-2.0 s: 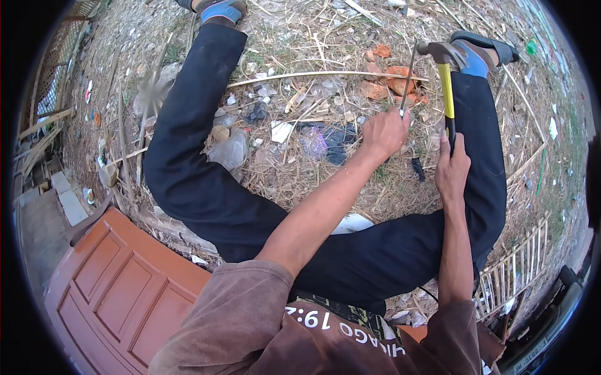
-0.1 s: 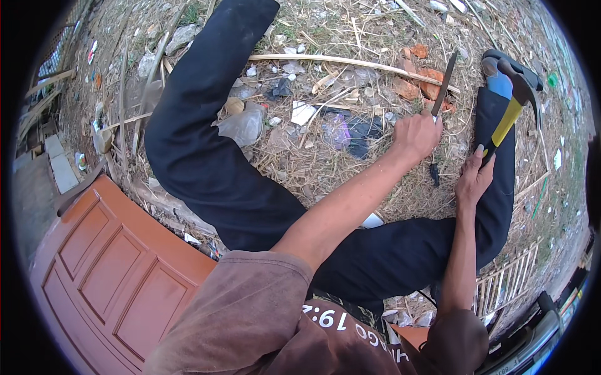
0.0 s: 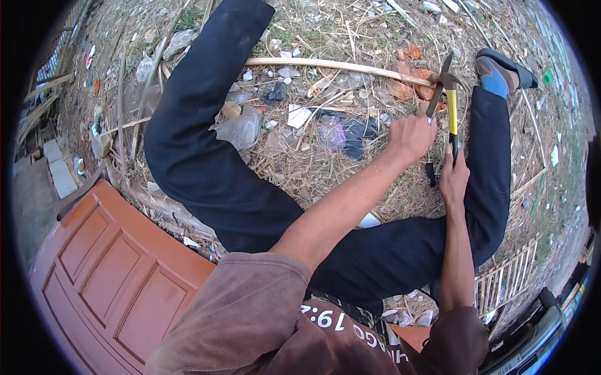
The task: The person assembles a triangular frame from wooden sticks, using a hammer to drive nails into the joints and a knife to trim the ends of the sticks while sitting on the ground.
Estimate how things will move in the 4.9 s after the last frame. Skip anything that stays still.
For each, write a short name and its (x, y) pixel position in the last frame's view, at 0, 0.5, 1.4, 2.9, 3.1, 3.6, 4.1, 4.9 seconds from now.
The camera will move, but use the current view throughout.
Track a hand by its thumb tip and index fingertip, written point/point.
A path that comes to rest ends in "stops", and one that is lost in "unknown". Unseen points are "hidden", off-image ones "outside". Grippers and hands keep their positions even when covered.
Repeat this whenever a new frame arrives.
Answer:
claw hammer with yellow and black handle: (453, 116) (475, 114) (472, 127) (472, 127) (472, 127) (471, 127) (477, 122) (472, 130)
long knife with black handle: (437, 95) (430, 97) (454, 108) (433, 106) (431, 103) (427, 110) (429, 104) (430, 105)
long split bamboo stick: (336, 65) (336, 65) (355, 69) stops
left hand: (433, 121)/(418, 127) (429, 123)/(411, 130) (403, 84)/(396, 70) (431, 121)/(410, 122) (438, 128)/(416, 133) (435, 122)/(416, 128) stops
right hand: (454, 148)/(455, 152) (466, 140)/(463, 148) (441, 150)/(446, 140) (420, 136)/(430, 138) (417, 140)/(430, 137) (457, 152)/(465, 153) (465, 146)/(474, 144) (464, 165)/(471, 160)

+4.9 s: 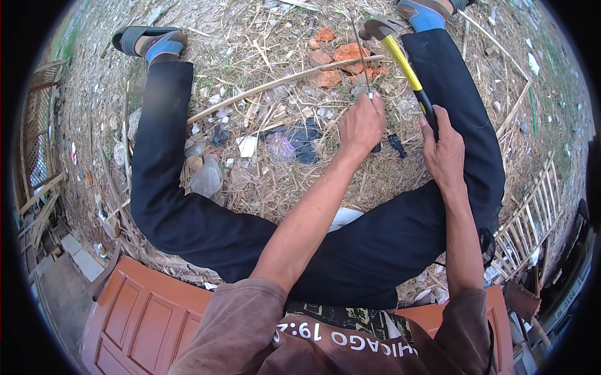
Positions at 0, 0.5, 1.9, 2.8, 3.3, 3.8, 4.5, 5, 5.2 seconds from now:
claw hammer with yellow and black handle: (411, 78) (431, 69) (431, 62) (430, 72) (423, 80) (429, 71) (413, 82) (403, 83) (403, 83)
long knife with black handle: (366, 75) (365, 76) (372, 73) (367, 74) (360, 75) (363, 70) (356, 72) (391, 67) (393, 74)
left hand: (377, 95)/(365, 106) (375, 94)/(364, 106) (380, 93)/(372, 105) (378, 92)/(367, 106) (372, 89)/(360, 102) (373, 87)/(361, 98) (372, 86)/(357, 99) (346, 72)/(334, 65) (312, 77)/(306, 68)
right hand: (424, 119)/(431, 110) (424, 112)/(432, 103) (427, 110)/(434, 101) (430, 110)/(437, 107) (421, 117)/(426, 110) (420, 106)/(428, 97) (414, 109)/(427, 95) (395, 109)/(401, 99) (399, 117)/(405, 106)

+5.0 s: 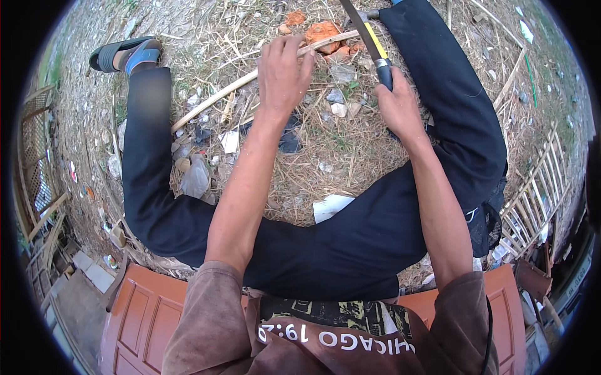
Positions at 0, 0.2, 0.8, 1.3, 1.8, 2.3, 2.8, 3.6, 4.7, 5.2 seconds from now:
long knife with black handle: (370, 42) (373, 49) (349, 58) (352, 48) (360, 36) (349, 45) (347, 51) (346, 44) (377, 18) (352, 23)
long split bamboo stick: (262, 71) (261, 76) (250, 84) (256, 80) (257, 75) (257, 81) (258, 78) stops
left hand: (321, 52)/(308, 48) (288, 63)/(282, 55) (272, 69)/(264, 68) (282, 59)/(276, 60) (284, 60)/(277, 60) (285, 61)/(276, 61) (287, 60)/(277, 60) (288, 58)/(277, 59) (283, 52)/(274, 53) (287, 48)/(278, 49)
right hand: (378, 86)/(386, 75) (384, 94)/(390, 82) (360, 94)/(372, 85) (362, 87)/(373, 77) (364, 74)/(375, 69) (359, 73)/(372, 70) (360, 73)/(371, 71) (356, 71)/(368, 67) (354, 55)/(365, 56) (353, 48)/(368, 53)

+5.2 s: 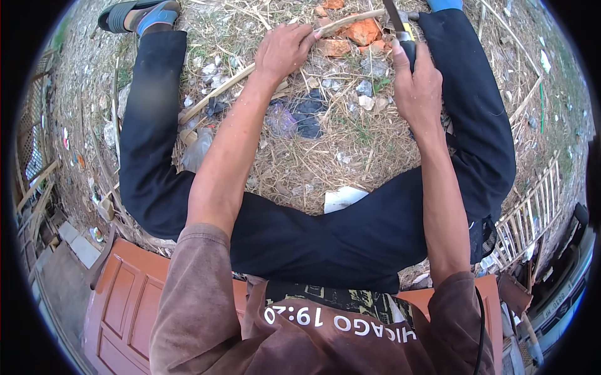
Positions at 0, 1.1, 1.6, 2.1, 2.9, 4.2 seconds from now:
long knife with black handle: (396, 21) (382, 38) (385, 29) (430, 21) (380, 37) (384, 35)
left hand: (319, 31)/(307, 31) (324, 41)/(311, 40) (323, 38)/(311, 37) (317, 46)/(307, 44) stops
right hand: (394, 46)/(405, 53) (392, 60)/(391, 74) (392, 56)/(403, 63) (420, 47)/(420, 52) (397, 52)/(402, 62) (393, 55)/(394, 68)

